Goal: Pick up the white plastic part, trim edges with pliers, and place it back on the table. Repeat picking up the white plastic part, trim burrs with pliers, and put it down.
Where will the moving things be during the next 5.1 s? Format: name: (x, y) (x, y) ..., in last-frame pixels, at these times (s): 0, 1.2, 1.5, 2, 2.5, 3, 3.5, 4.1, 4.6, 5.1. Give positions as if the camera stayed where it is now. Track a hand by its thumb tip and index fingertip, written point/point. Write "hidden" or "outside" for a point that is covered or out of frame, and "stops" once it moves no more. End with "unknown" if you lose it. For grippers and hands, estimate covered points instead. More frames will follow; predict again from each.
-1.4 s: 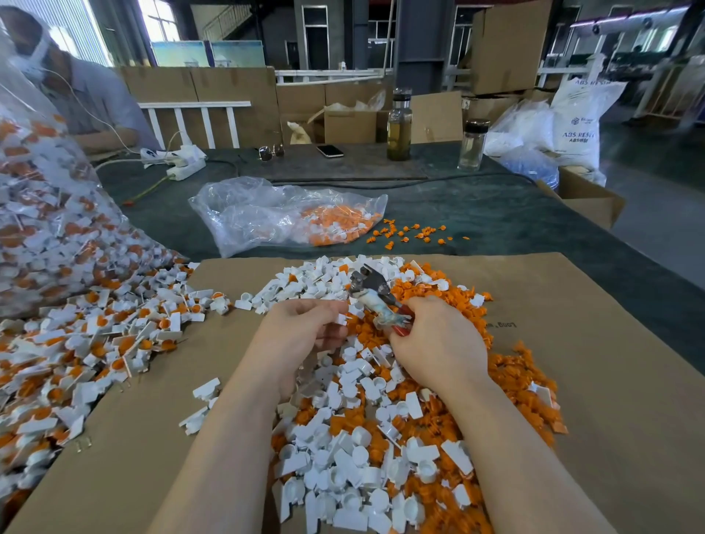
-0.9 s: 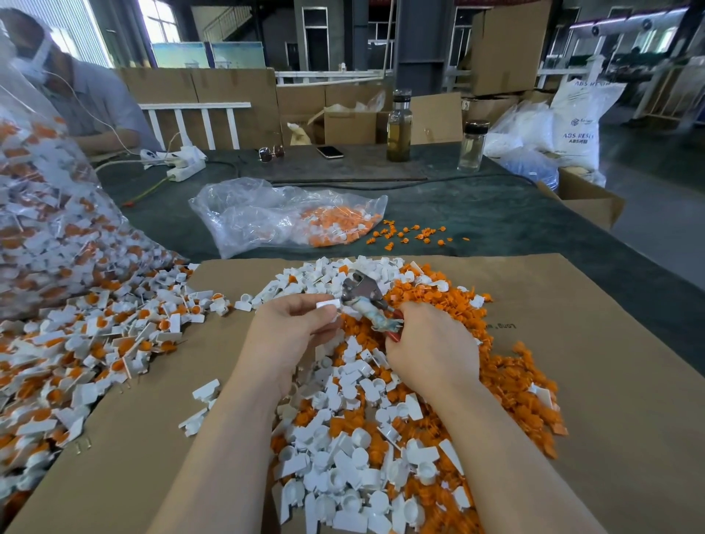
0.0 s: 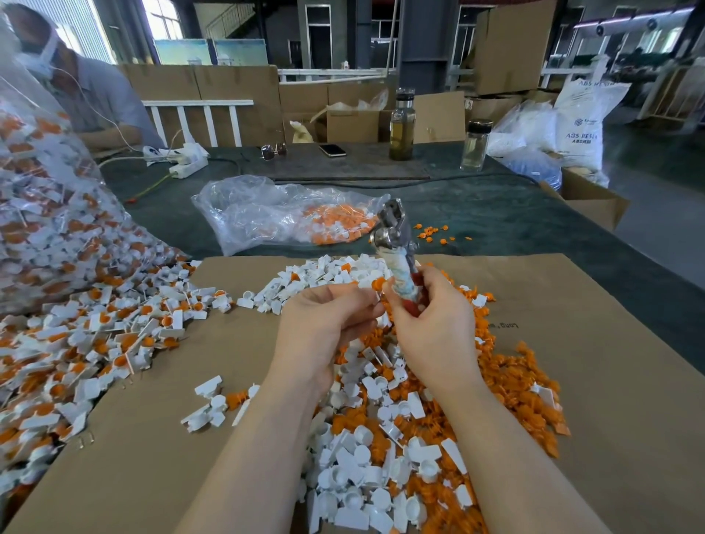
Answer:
metal pliers with taped red handles: (398, 257) (390, 260) (385, 287) (381, 298) (374, 298) (393, 288) (401, 296) (385, 313) (381, 310) (401, 270)
white plastic part: (368, 287) (359, 282) (337, 273) (338, 271) (332, 269) (250, 280) hidden hidden hidden hidden
small orange plastic insert: (379, 284) (368, 284) (346, 272) (347, 271) (340, 270) (244, 276) hidden hidden hidden hidden
left hand: (374, 297)/(373, 296) (364, 282)/(359, 287) (341, 276)/(340, 278) (340, 275)/(341, 277) (334, 277)/(336, 277) (250, 282)/(253, 279) (161, 328)/(165, 310) (319, 325)/(324, 300) (326, 309)/(325, 307) (335, 301)/(349, 292)
right hand: (384, 289)/(395, 283) (383, 297)/(380, 288) (380, 331)/(378, 317) (379, 341)/(371, 309) (385, 339)/(374, 339) (390, 310)/(401, 323) (409, 319)/(420, 323) (398, 329)/(395, 311) (397, 329)/(398, 319) (403, 304)/(399, 294)

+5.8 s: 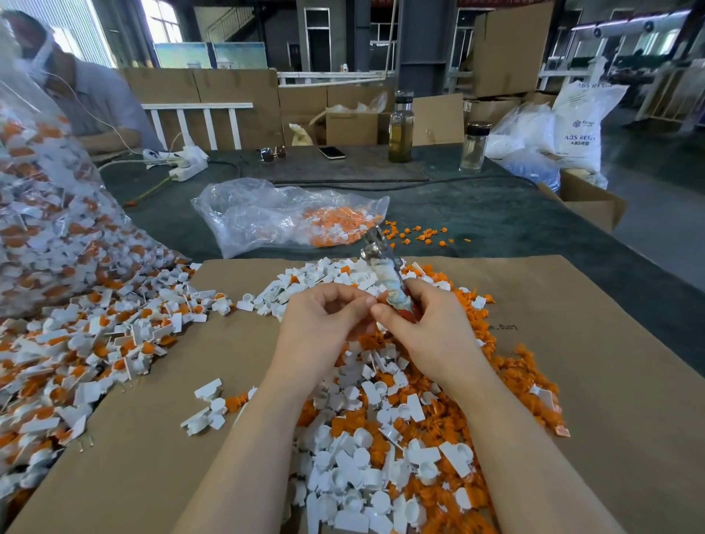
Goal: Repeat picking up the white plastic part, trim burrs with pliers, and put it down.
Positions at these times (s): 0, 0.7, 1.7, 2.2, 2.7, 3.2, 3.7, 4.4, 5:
metal pliers with taped red handles: (387, 272) (403, 265) (408, 259) (413, 256) (405, 259) (389, 269) (383, 294) (374, 297) (399, 294)
white plastic part: hidden (367, 338) (364, 292) (373, 285) (377, 288) (364, 286) (337, 273) (332, 271) hidden
small orange plastic insert: (374, 305) (386, 298) (384, 288) (387, 283) (387, 286) (371, 287) (347, 273) (342, 271) hidden
left hand: (370, 297)/(374, 300) (384, 346)/(364, 342) (378, 298)/(364, 297) (382, 295)/(377, 293) (386, 295)/(378, 293) (367, 285)/(361, 291) (342, 274)/(342, 279) (338, 274)/(339, 276) (185, 313)/(190, 303)
right hand: (370, 303)/(381, 303) (385, 295)/(391, 288) (387, 286)/(394, 286) (389, 284)/(401, 279) (388, 288)/(396, 285) (380, 302)/(380, 296) (377, 339)/(374, 318) (386, 338)/(372, 335) (395, 317)/(411, 323)

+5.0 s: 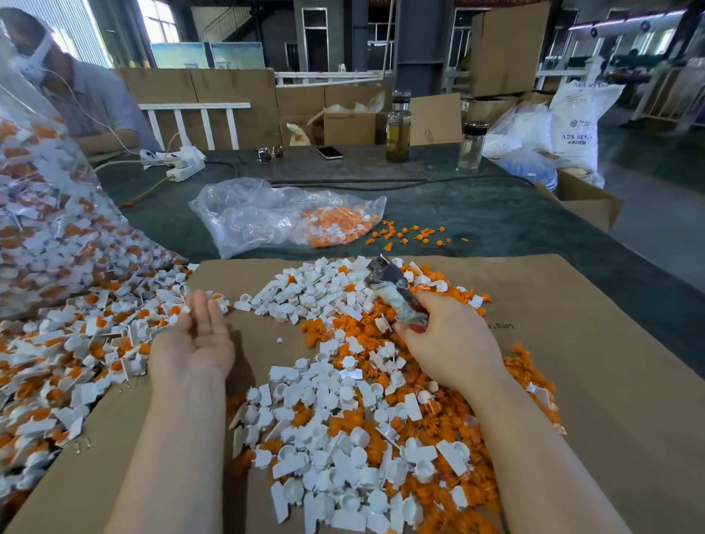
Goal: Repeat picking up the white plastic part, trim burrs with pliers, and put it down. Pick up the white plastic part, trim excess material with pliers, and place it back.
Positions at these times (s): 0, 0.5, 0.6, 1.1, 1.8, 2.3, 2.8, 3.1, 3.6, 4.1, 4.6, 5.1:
metal pliers with taped red handles: (397, 294) (399, 304) (392, 307) (385, 305) (392, 298) (403, 271) (402, 259) (401, 258) (402, 260) (391, 266) (381, 296) (376, 297)
white plastic part: hidden hidden hidden (328, 314) (324, 305) (334, 299) (360, 291) (368, 289) (373, 288) (362, 284) (338, 273) (333, 271)
small orange plastic insert: hidden hidden hidden hidden hidden (396, 301) (379, 291) (381, 287) (384, 285) (371, 285) (348, 273) (343, 271)
left hand: (182, 314)/(187, 304) (234, 278)/(232, 275) (288, 286)/(284, 277) (331, 321)/(334, 303) (320, 294)/(322, 291) (363, 293)/(339, 293) (369, 300)/(360, 296) (377, 300)/(367, 296) (382, 297)/(376, 294) (367, 284)/(363, 291) (342, 274)/(343, 278) (338, 276)/(342, 280)
right hand: (393, 317)/(408, 323) (404, 323)/(414, 323) (399, 327)/(408, 323) (397, 327)/(405, 321) (394, 320)/(411, 317) (397, 301)/(399, 298) (384, 287)/(389, 285) (383, 286)/(391, 282) (382, 286)/(394, 285) (382, 299)/(381, 289) (377, 338)/(374, 323) (385, 338)/(373, 338)

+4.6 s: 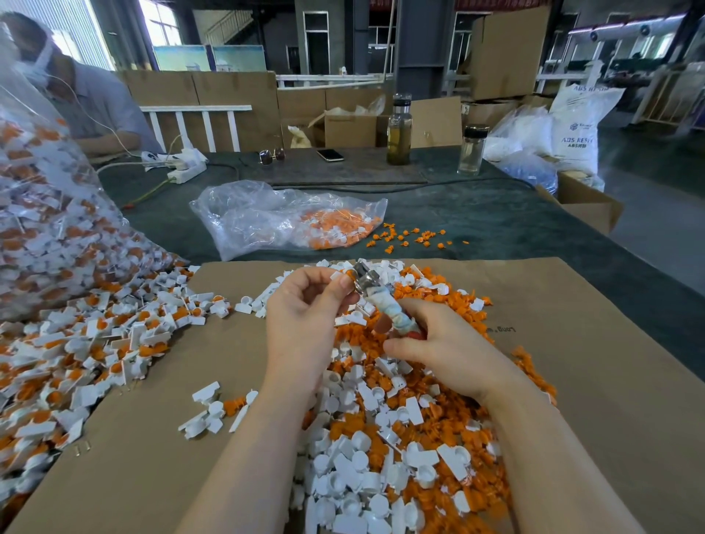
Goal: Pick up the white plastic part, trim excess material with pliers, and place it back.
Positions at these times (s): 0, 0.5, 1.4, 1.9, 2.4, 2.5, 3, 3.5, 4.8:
metal pliers with taped red handles: (382, 298) (377, 300) (410, 287) (400, 295) (397, 287) (400, 283) (407, 268) (415, 265) (417, 264)
small orange plastic insert: hidden hidden hidden hidden hidden hidden (381, 302) (391, 296) (394, 292)
left hand: (344, 277)/(344, 281) (340, 278)/(343, 282) (164, 319)/(170, 305) (353, 322)/(353, 314) (359, 312)/(364, 306) (359, 302)/(369, 285) (377, 303)/(383, 287) (360, 329)/(365, 321) (350, 323)/(360, 315)
right hand: (378, 341)/(375, 326) (386, 341)/(374, 341) (407, 313)/(416, 319) (400, 318)/(410, 324) (390, 314)/(403, 322) (391, 309)/(401, 318) (385, 296)/(385, 299) (391, 291)/(396, 295) (394, 289)/(396, 294)

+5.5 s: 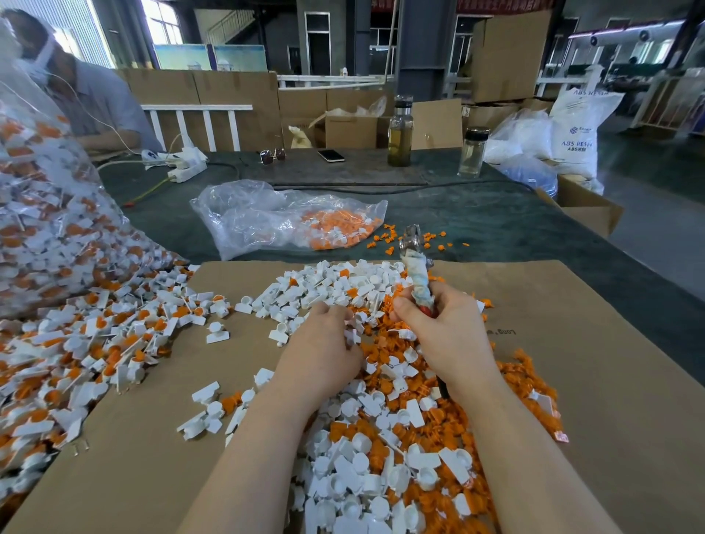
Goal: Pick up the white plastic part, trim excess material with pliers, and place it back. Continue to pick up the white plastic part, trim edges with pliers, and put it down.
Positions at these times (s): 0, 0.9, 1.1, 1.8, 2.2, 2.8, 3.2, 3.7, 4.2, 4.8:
metal pliers with taped red handles: (416, 268) (414, 267) (414, 266) (416, 264) (407, 267) (405, 269) (398, 273) (399, 273) (383, 295) (381, 291)
white plastic part: hidden (366, 303) (365, 303) (370, 292) (371, 290) (380, 293) (378, 296) (360, 286) (341, 278) (337, 277)
small orange plastic insert: (395, 293) (394, 294) (394, 293) (389, 289) (384, 292) (387, 294) (388, 296) (370, 288) (352, 279) (349, 278)
left hand: (353, 339)/(358, 314) (361, 303)/(361, 303) (354, 304)/(357, 297) (367, 289)/(367, 298) (377, 297)/(372, 292) (385, 295)/(384, 291) (385, 297)/(387, 293) (366, 287)/(363, 284) (348, 281)/(345, 277) (345, 280)/(341, 277)
right hand: (396, 294)/(398, 301) (393, 293)/(401, 305) (395, 292)/(401, 305) (391, 288)/(399, 292) (390, 295)/(403, 295) (389, 300)/(406, 301) (388, 302)/(397, 306) (386, 310)/(385, 302) (375, 336)/(376, 322) (375, 328)/(377, 325)

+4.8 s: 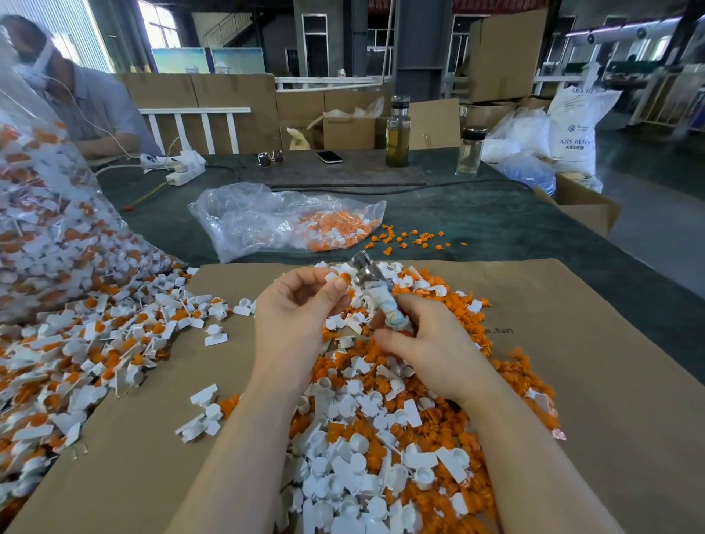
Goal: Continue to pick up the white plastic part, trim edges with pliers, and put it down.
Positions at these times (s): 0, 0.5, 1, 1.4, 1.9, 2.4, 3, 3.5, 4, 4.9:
metal pliers with taped red handles: (378, 292) (398, 267) (383, 287) (371, 303) (368, 304) (394, 289) (399, 289) (361, 323) (390, 285) (405, 268)
white plastic part: (334, 277) (367, 293) (333, 278) (330, 275) (326, 275) hidden hidden hidden hidden hidden
small orange plastic insert: (345, 279) (376, 294) (343, 278) (340, 276) (336, 275) hidden hidden hidden hidden hidden
white plastic part: hidden hidden hidden hidden hidden hidden hidden hidden (343, 315) (369, 292)
small orange plastic insert: hidden hidden hidden hidden hidden hidden hidden hidden (379, 318) (383, 293)
left hand: (342, 281)/(337, 278) (373, 294)/(368, 292) (339, 282)/(337, 278) (337, 280)/(335, 278) (333, 280)/(333, 277) (178, 317)/(184, 308) (326, 300)/(329, 296) (347, 332)/(337, 338) (336, 313)/(345, 322) (376, 297)/(368, 297)
right hand: (372, 329)/(374, 325) (377, 294)/(385, 296) (370, 325)/(373, 316) (365, 338)/(364, 336) (370, 338)/(363, 341) (390, 317)/(397, 320) (393, 316)/(406, 324) (362, 347)/(377, 345) (381, 314)/(387, 312) (386, 296)/(396, 291)

